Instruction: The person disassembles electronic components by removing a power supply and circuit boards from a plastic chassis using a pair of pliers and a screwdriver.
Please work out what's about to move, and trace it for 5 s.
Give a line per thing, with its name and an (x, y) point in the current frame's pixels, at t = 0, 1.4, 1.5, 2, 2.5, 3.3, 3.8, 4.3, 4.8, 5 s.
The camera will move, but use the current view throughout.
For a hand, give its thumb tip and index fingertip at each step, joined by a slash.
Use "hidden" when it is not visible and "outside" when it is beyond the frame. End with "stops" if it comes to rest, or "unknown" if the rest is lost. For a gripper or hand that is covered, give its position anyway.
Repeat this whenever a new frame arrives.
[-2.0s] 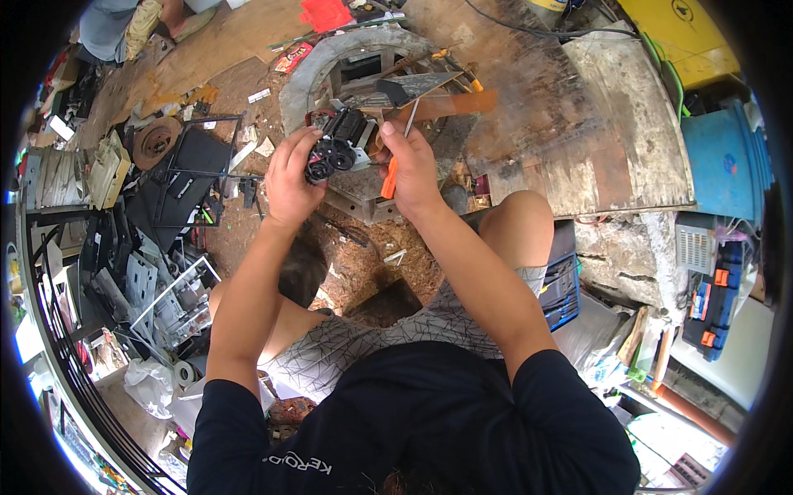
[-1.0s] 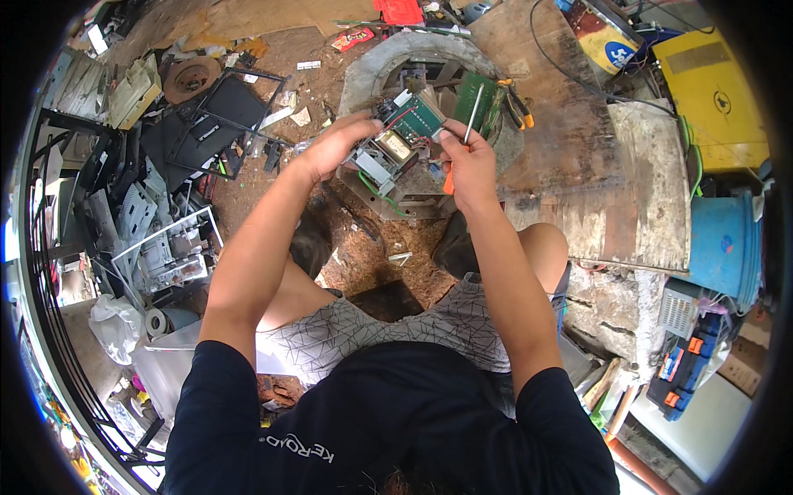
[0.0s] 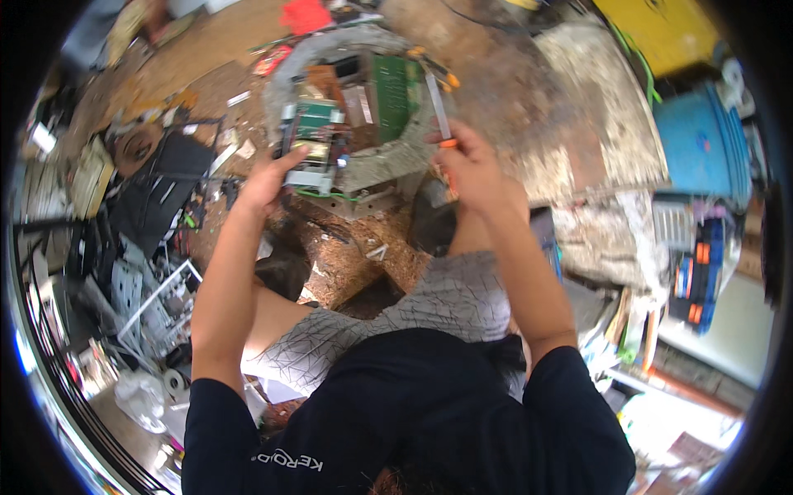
metal-framed mechanism with coil and gears: (312, 148) outside (335, 80) (341, 183) (354, 174) (367, 171) (363, 173) (355, 171) stops
orange-handled screwdriver: (447, 146) (525, 246) (525, 246) (525, 246) hidden hidden hidden hidden hidden hidden
long yellow-handled screwdriver: hidden (497, 281) (502, 285) (589, 262) (469, 244) (431, 216) (441, 233) (433, 243) (450, 238) (452, 240)
ribbon-linked orange and green circuit boards: (359, 97) (380, 7) (377, 35) (338, 111) (326, 113) stops
left hand: (300, 148)/(299, 146) outside (329, 68)/(328, 77) (339, 186)/(332, 183) (354, 180)/(331, 185) (364, 170)/(339, 182) (355, 170)/(334, 181) (350, 166)/(329, 181) stops
right hand: (442, 148)/(438, 124) (511, 266)/(525, 271) (516, 269)/(526, 274) (579, 261)/(585, 239) (486, 253)/(470, 222) (464, 214)/(447, 186) (469, 248)/(448, 207) (441, 263)/(437, 229) (457, 247)/(450, 213) (460, 247)/(451, 214)

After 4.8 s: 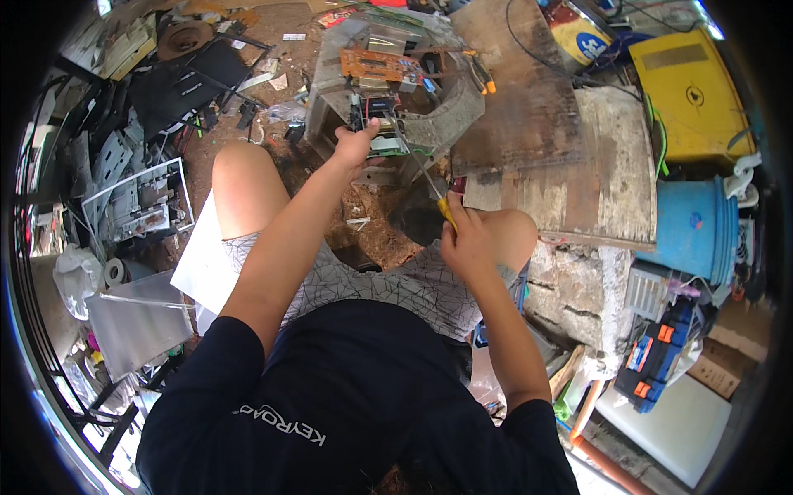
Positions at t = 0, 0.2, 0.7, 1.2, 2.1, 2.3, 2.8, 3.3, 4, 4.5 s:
metal-framed mechanism with coil and gears: (379, 125) (382, 127) (385, 129) (383, 133) (335, 74) (276, 40) (288, 38) (297, 30) (314, 20) (309, 16)
long yellow-handled screwdriver: (446, 212) (448, 213) (430, 209) (422, 171) (460, 147) (416, 83) (406, 90) (417, 86) (547, 190) (535, 179)
ribbon-linked orange and green circuit boards: (382, 66) (382, 66) (382, 66) (382, 66) (382, 66) (382, 66) (375, 63) (374, 55) (363, 62) (363, 62)
left hand: (379, 119)/(353, 127) (381, 121)/(353, 129) (385, 127)/(354, 128) (386, 132)/(357, 133) (336, 77)/(298, 67) (278, 42)/(248, 47) (286, 38)/(263, 45) (300, 35)/(273, 31) (320, 34)/(289, 28) (315, 27)/(287, 24)
right hand: (448, 225)/(454, 191) (451, 225)/(455, 192) (431, 222)/(437, 191) (421, 183)/(430, 156) (449, 140)/(455, 128) (393, 88)/(419, 73) (372, 93)/(407, 73) (396, 88)/(422, 73) (539, 190)/(558, 186) (529, 182)/(553, 175)

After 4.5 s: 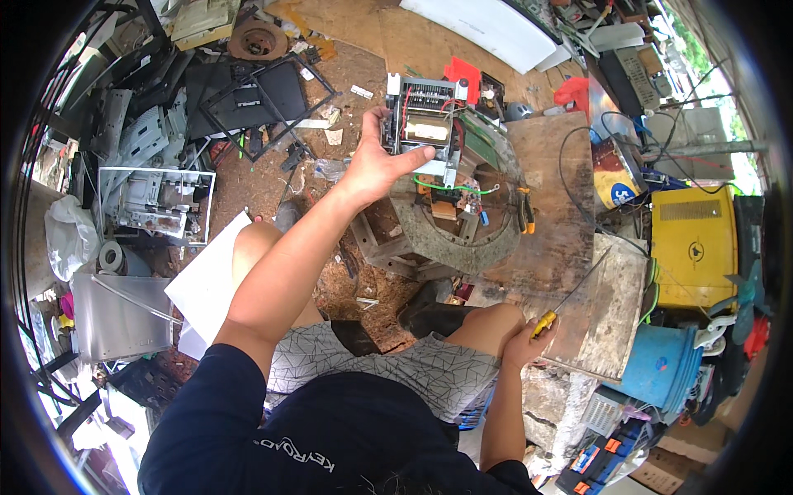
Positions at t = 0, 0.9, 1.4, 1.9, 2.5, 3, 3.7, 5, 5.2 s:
metal-framed mechanism with coil and gears: (424, 126) (420, 123) (420, 122) (390, 91) (214, 225) (100, 138) hidden hidden hidden
ribbon-linked orange and green circuit boards: (455, 198) (455, 198) (455, 198) (455, 198) (455, 198) (455, 198) (460, 198) (519, 151) (495, 155)
left hand: (431, 150)/(395, 116) (406, 125)/(395, 115) (352, 106)/(397, 100) (391, 94)/(348, 86) (207, 213)/(214, 213) (111, 156)/(122, 162) (434, 217)/(420, 165) (499, 65)/(496, 78) (439, 53)/(469, 73)

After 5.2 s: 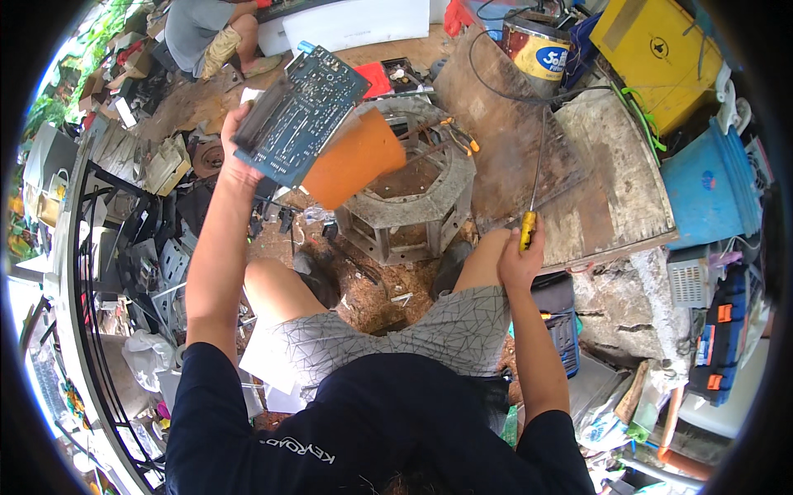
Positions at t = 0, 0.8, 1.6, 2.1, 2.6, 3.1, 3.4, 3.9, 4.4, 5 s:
long yellow-handled screwdriver: (527, 230) (392, 231) (472, 223) (491, 224) (488, 222) (485, 216) (465, 246) (462, 244) (460, 245) hidden
ribbon-linked orange and green circuit boards: (307, 124) (309, 163) (398, 169) (467, 201) (465, 197) (453, 201) (429, 192) (422, 189) (422, 189) (447, 208)
left hand: (243, 104)/(276, 94) (242, 156)/(283, 133) (382, 222)/(353, 163) (442, 249)/(425, 198) (441, 256)/(434, 214) (441, 251)/(407, 191) (376, 204)/(390, 172) (358, 213)/(378, 172) (356, 211)/(379, 176) (437, 277)/(432, 213)
right hand: (517, 230)/(538, 216) (384, 205)/(382, 196) (447, 197)/(471, 200) (458, 209)/(474, 185) (466, 209)/(462, 189) (452, 212)/(458, 196) (452, 216)/(465, 201) (449, 217)/(457, 198) (448, 217)/(455, 200) (466, 220)/(443, 206)

